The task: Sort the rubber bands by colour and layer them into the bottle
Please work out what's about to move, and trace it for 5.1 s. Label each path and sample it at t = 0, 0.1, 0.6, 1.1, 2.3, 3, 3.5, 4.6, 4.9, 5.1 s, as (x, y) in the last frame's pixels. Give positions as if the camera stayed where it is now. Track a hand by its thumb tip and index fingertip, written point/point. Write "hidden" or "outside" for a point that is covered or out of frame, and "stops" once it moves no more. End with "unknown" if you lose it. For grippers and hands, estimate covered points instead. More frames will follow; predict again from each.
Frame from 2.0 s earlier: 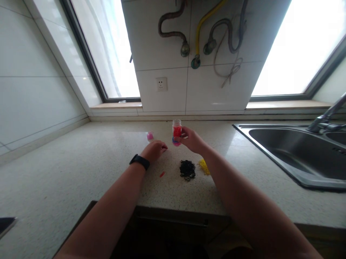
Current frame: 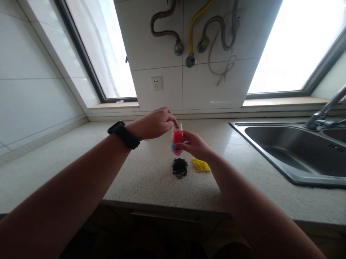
small clear bottle: (177, 140) (177, 140) (176, 144) (177, 141) (183, 132) (176, 136) (168, 134) (170, 137) stops
left hand: (172, 123)/(178, 128) (173, 122)/(179, 126) (167, 145)/(176, 147) (168, 135)/(179, 139) (177, 131)/(179, 123) (173, 141)/(180, 137) (167, 141)/(172, 136) (167, 145)/(173, 139) stops
right hand: (174, 146)/(174, 140) (175, 145)/(175, 140) (174, 149)/(174, 143) (175, 146)/(175, 140) (184, 134)/(180, 132) (180, 135)/(177, 133) (190, 128)/(188, 127) (187, 170)/(176, 162) (184, 169)/(175, 166) (183, 166)/(176, 164)

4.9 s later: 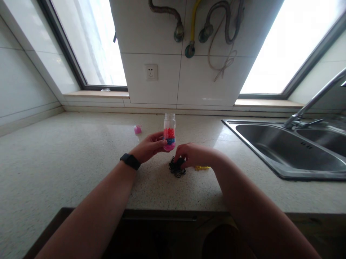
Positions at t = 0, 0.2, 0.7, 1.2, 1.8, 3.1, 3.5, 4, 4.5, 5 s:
small clear bottle: (170, 133) (169, 133) (169, 134) (171, 141) (173, 145) (170, 137) stops
bunch of black rubber bands: (179, 161) (178, 160) (178, 146) (186, 128) (182, 133) (173, 133) (171, 130) stops
left hand: (167, 142)/(173, 136) (167, 143)/(172, 135) (168, 144)/(171, 136) (169, 152)/(171, 143) (171, 154)/(174, 146) (169, 147)/(171, 139) (168, 144)/(169, 136) stops
right hand: (182, 168)/(173, 164) (181, 164)/(174, 162) (180, 150)/(177, 146) (187, 131)/(187, 127) (187, 131)/(181, 131) (188, 130)/(181, 126) (180, 142)/(174, 141) (183, 146)/(179, 146) (179, 150)/(175, 148) (180, 157)/(174, 154)

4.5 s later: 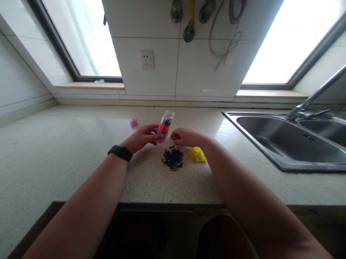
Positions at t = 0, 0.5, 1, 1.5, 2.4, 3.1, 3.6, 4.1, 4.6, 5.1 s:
small clear bottle: (165, 127) (165, 127) (165, 127) (164, 127) (168, 134) stops
bunch of black rubber bands: (167, 122) (167, 122) (168, 123) (166, 121) (171, 131) hidden hidden hidden hidden hidden
bunch of black rubber bands: hidden hidden (174, 153) (173, 148) (181, 114) (175, 121) (175, 121) (174, 123) stops
left hand: (164, 137)/(166, 129) (163, 137)/(166, 129) (164, 137)/(166, 130) (163, 136)/(165, 129) (166, 145)/(168, 136) stops
right hand: (176, 142)/(172, 141) (177, 150)/(171, 147) (176, 158)/(170, 154) (173, 152)/(169, 150) (181, 113)/(180, 110) (177, 119)/(173, 115) (181, 120)/(171, 116) (181, 123)/(174, 118) (177, 121)/(176, 120) (179, 118)/(174, 116)

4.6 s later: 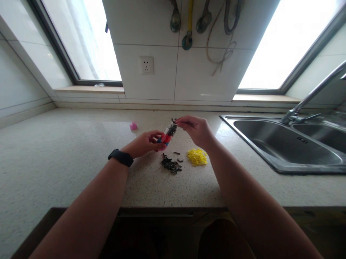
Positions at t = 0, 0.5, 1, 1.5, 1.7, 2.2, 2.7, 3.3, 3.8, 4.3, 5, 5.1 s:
small clear bottle: (168, 136) (168, 136) (167, 133) (168, 133) (168, 136) (170, 138) (169, 136) (173, 125) (188, 115) stops
black rubber band: hidden hidden hidden hidden hidden hidden hidden hidden (169, 138) (170, 136) (172, 150) hidden
left hand: (166, 147)/(167, 139) (167, 146)/(168, 138) (166, 144)/(167, 135) (166, 144)/(167, 136) (167, 146)/(168, 138) (168, 149)/(171, 139) (168, 147)/(169, 138) (175, 140)/(171, 127) (167, 138)/(172, 137) (169, 137)/(169, 138) (173, 150)/(176, 151) (173, 151)/(178, 153)
right hand: (177, 125)/(176, 124) (180, 122)/(174, 120) (178, 124)/(171, 118) (180, 122)/(175, 119) (176, 127)/(172, 130) (178, 122)/(172, 134) (178, 119)/(175, 134) (171, 135)/(170, 128) (186, 118)/(185, 117) stops

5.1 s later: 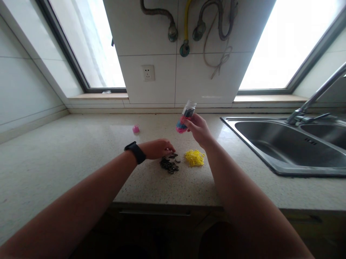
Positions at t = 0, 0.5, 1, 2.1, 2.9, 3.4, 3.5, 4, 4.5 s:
small clear bottle: (186, 117) (185, 118) (180, 121) (172, 131) (170, 133) (169, 133) (169, 133) (169, 133) (171, 130)
bunch of black rubber bands: (166, 165) (166, 159) (163, 157) (169, 110) (164, 117) (165, 120) (166, 120) (166, 122) (170, 120)
left hand: (171, 152)/(176, 154) (164, 167)/(173, 161) (163, 161)/(168, 162) (175, 113)/(174, 110) (166, 121)/(169, 117) (164, 120)/(167, 116) (164, 119)/(167, 117) (164, 119)/(169, 116) (162, 121)/(165, 116)
right hand: (183, 119)/(183, 119) (181, 121)/(182, 120) (177, 126)/(178, 123) (171, 137)/(172, 133) (170, 138)/(172, 134) (168, 138)/(170, 135) (168, 138)/(170, 134) (167, 138)/(169, 135) (169, 134)/(172, 132)

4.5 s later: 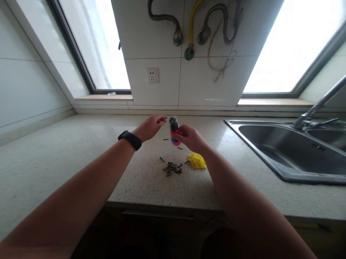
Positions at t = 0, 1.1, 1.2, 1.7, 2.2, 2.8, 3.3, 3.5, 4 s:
small clear bottle: (175, 132) (187, 121) (188, 120) (187, 121) (186, 122) (186, 123) (182, 126) (180, 127) (179, 129)
bunch of black rubber bands: (174, 122) (189, 111) (190, 110) (188, 110) (187, 112) (187, 112) (182, 116) (180, 118) (178, 123)
black rubber band: (187, 162) (187, 162) (187, 162) (187, 162) (189, 161) (180, 149) (174, 108) (179, 110) hidden
left hand: (166, 123)/(169, 118) (179, 147)/(179, 148) (179, 148)/(179, 149) (185, 159)/(183, 160) (186, 162)/(183, 164) (177, 151)/(176, 151) (173, 110)/(171, 111) (177, 110)/(177, 112) (171, 118)/(180, 121)
right hand: (173, 136)/(175, 133) (185, 125)/(187, 122) (185, 124)/(188, 122) (185, 124)/(187, 122) (184, 126)/(186, 123) (184, 126)/(186, 124) (180, 130)/(182, 127) (179, 132)/(182, 129) (177, 134)/(179, 130)

